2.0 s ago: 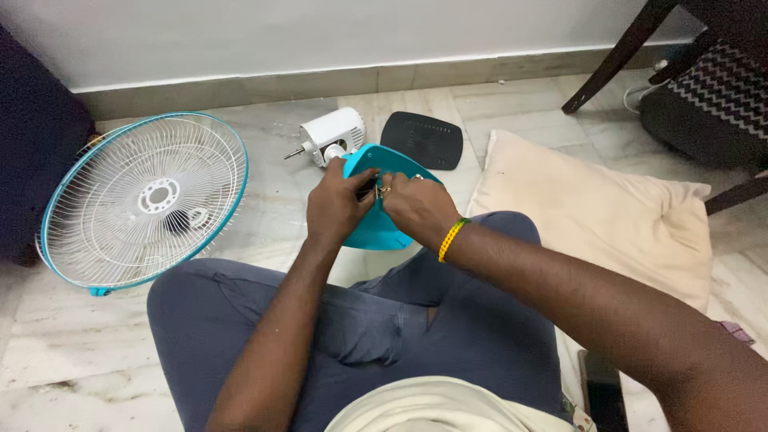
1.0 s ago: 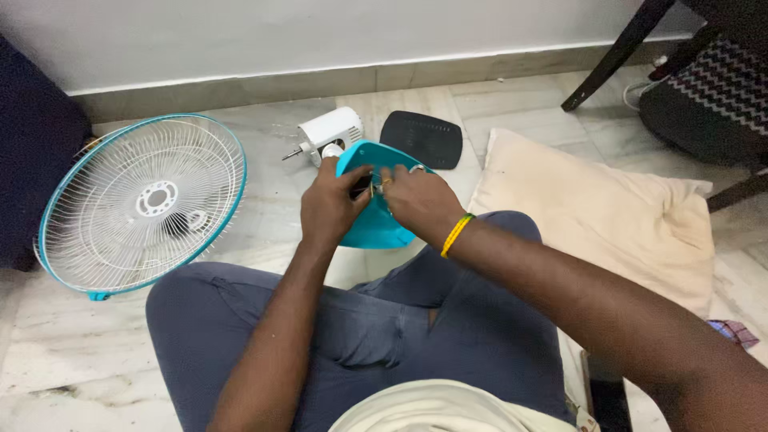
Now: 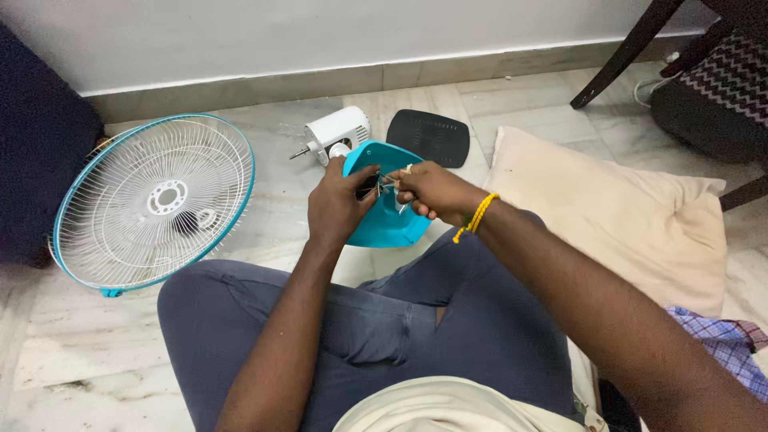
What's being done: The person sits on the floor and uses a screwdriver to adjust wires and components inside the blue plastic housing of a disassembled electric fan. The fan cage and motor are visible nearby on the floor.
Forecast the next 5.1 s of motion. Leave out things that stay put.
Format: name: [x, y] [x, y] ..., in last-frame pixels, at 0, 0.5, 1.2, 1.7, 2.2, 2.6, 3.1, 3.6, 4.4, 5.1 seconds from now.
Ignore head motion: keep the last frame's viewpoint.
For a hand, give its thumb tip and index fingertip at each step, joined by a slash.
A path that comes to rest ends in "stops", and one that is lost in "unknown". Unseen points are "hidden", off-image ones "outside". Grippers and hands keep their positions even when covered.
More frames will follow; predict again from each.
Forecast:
right hand: [399, 175]/[386, 186] [405, 191]/[391, 171] [400, 179]/[387, 193] [405, 190]/[401, 172] [412, 197]/[394, 179] [408, 184]/[397, 177] [399, 188]/[396, 161] [402, 188]/[397, 182] [400, 189]/[390, 179] [403, 192]/[389, 174]

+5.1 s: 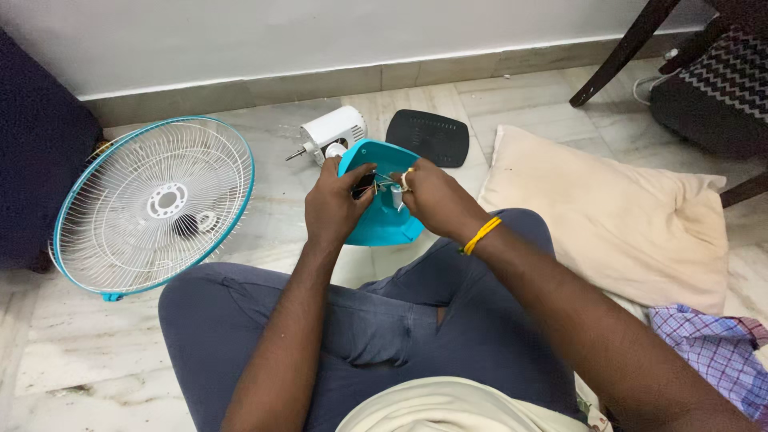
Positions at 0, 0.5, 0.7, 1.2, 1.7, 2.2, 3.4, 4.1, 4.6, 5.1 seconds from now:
green-handled screwdriver: [396, 181] [399, 187] [399, 187] [395, 184] [399, 186] [392, 183] [399, 183] [410, 176] [410, 175] [438, 160]
right hand: [404, 192]/[390, 174] [406, 193]/[389, 176] [403, 191]/[388, 177] [403, 197]/[391, 180] [399, 187]/[389, 178] [401, 195]/[390, 176] [394, 195]/[392, 179] [402, 179]/[414, 167] [403, 185]/[401, 170] [426, 164]/[422, 155]

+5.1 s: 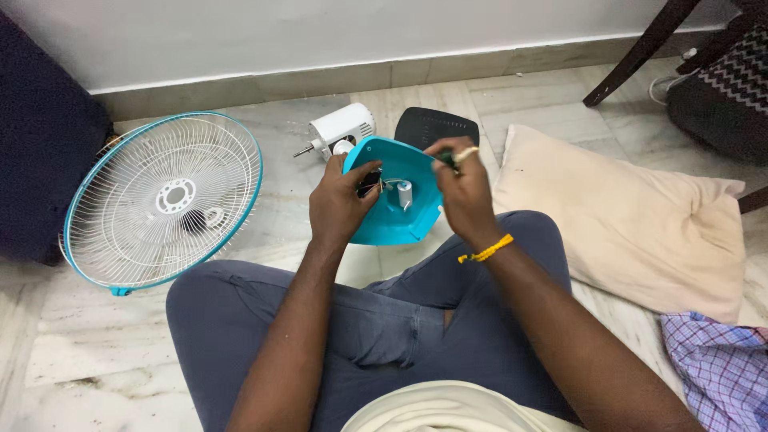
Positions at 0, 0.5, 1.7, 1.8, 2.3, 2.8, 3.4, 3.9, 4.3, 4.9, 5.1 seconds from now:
blue fan base housing with white motor: [391, 191] [390, 193] [392, 192] [391, 192] [393, 193] [393, 193] [395, 193] [389, 190] [376, 186] [364, 179] [364, 183]
green-handled screwdriver: [446, 160] [402, 174] [405, 174] [405, 174] [411, 171] [403, 175] [409, 174] [419, 177] [424, 166] [447, 157] [464, 153]
small metal screw: hidden hidden hidden hidden hidden hidden hidden [394, 171] [393, 164] [412, 152] [433, 149]
left hand: [382, 187]/[377, 161] [381, 189]/[377, 161] [383, 190]/[379, 161] [382, 189]/[378, 160] [385, 188]/[380, 164] [384, 189]/[382, 162] [385, 191]/[382, 162] [384, 189]/[379, 159] [364, 184]/[358, 154] [342, 178]/[337, 146] [340, 183]/[336, 154]
right hand: [434, 163]/[430, 154] [383, 176]/[389, 172] [385, 175]/[385, 165] [388, 177]/[387, 166] [385, 171]/[395, 177] [385, 177]/[388, 168] [387, 175]/[394, 171] [398, 176]/[397, 168] [393, 168]/[396, 158] [413, 157]/[413, 150] [435, 153]/[434, 147]

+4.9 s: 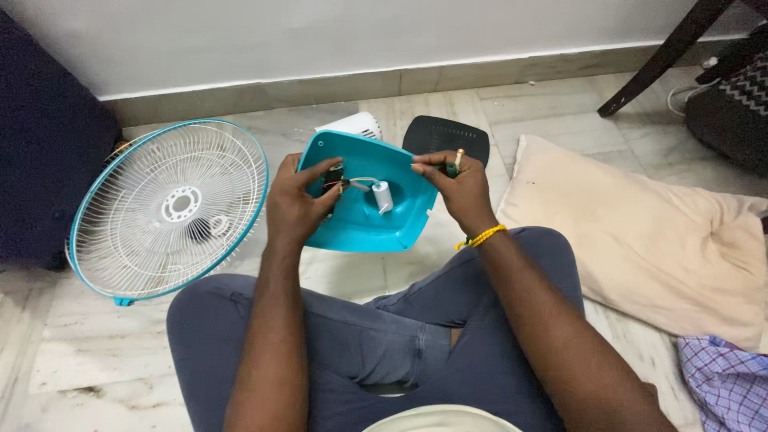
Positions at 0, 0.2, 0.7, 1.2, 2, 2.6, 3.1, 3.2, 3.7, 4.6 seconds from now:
blue fan base housing with white motor: [366, 191] [367, 195] [358, 190] [352, 188] [357, 189] [356, 188] [351, 167] [345, 161] [317, 127] [335, 115]
green-handled screwdriver: [451, 169] [469, 164] [468, 181] [454, 186] [437, 209] [442, 202] [440, 193] [435, 186] [399, 164] [418, 136]
small metal screw: [415, 163] [437, 160] hidden hidden [429, 222] [429, 225] [429, 225] hidden hidden hidden
left hand: [344, 190]/[338, 158] [342, 194]/[338, 166] [341, 189]/[342, 167] [335, 190]/[334, 168] [342, 191]/[340, 170] [342, 189]/[340, 167] [329, 168]/[319, 144] [322, 162]/[309, 137] [294, 137]/[265, 118] [285, 138]/[284, 121]
right hand: [416, 169]/[416, 161] [439, 163]/[439, 157] [450, 189]/[453, 184] [445, 197]/[446, 193] [432, 227]/[431, 219] [433, 216]/[431, 210] [425, 195]/[423, 190] [413, 185]/[413, 179] [373, 154]/[387, 136] [397, 127]/[407, 96]

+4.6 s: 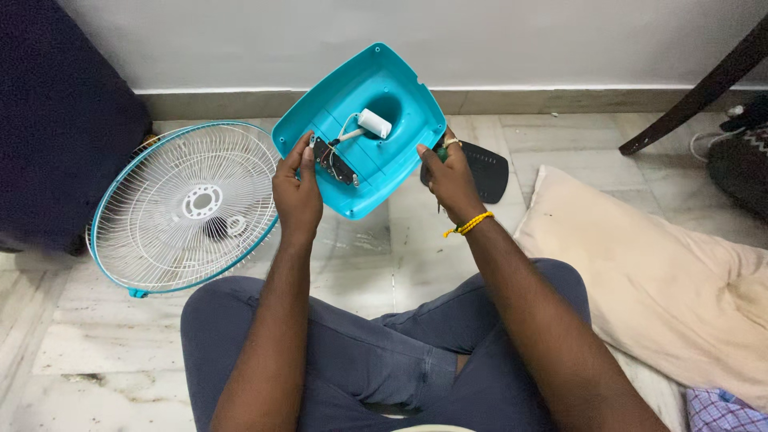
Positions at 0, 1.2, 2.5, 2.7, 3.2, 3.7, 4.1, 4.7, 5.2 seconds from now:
blue fan base housing with white motor: [360, 131] [345, 115] [354, 116] [356, 118] [363, 121] [347, 115] [362, 118] [360, 121] [378, 135]
green-handled screwdriver: [440, 160] [441, 155] [403, 173] [403, 174] [400, 170] [395, 170] [402, 177] [400, 181] [396, 196]
left hand: [310, 149]/[310, 132] [311, 154]/[309, 140] [322, 157]/[317, 142] [325, 156]/[319, 140] [333, 160]/[329, 145] [320, 157]/[314, 143] [333, 158]/[327, 141] [332, 171]/[267, 162] [363, 175]/[344, 160]
right hand: [420, 149]/[432, 120] [424, 142]/[423, 138] [390, 182]/[393, 163] [388, 182]/[391, 162] [394, 172]/[404, 156] [407, 184]/[401, 169] [407, 191]/[426, 195] [406, 189]/[428, 206] [402, 200]/[407, 203]

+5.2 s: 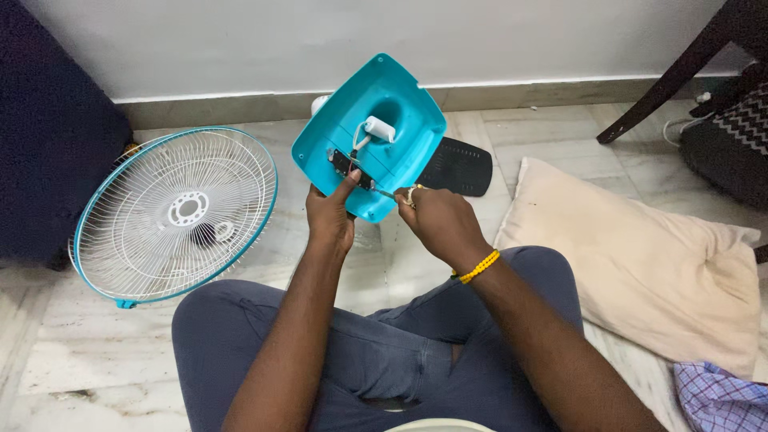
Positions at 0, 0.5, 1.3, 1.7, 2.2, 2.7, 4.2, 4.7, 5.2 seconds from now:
left hand: [357, 177]/[336, 163] [357, 175]/[329, 160] [357, 170]/[324, 156] [362, 172]/[331, 159] [367, 177]/[332, 164] stops
right hand: [398, 199]/[402, 202] [398, 202]/[400, 203] [397, 207]/[406, 210] [403, 207]/[397, 203] [402, 213]/[412, 220] [398, 210]/[409, 221] [416, 208]/[396, 197] [404, 207]/[392, 200] [404, 219]/[394, 200]

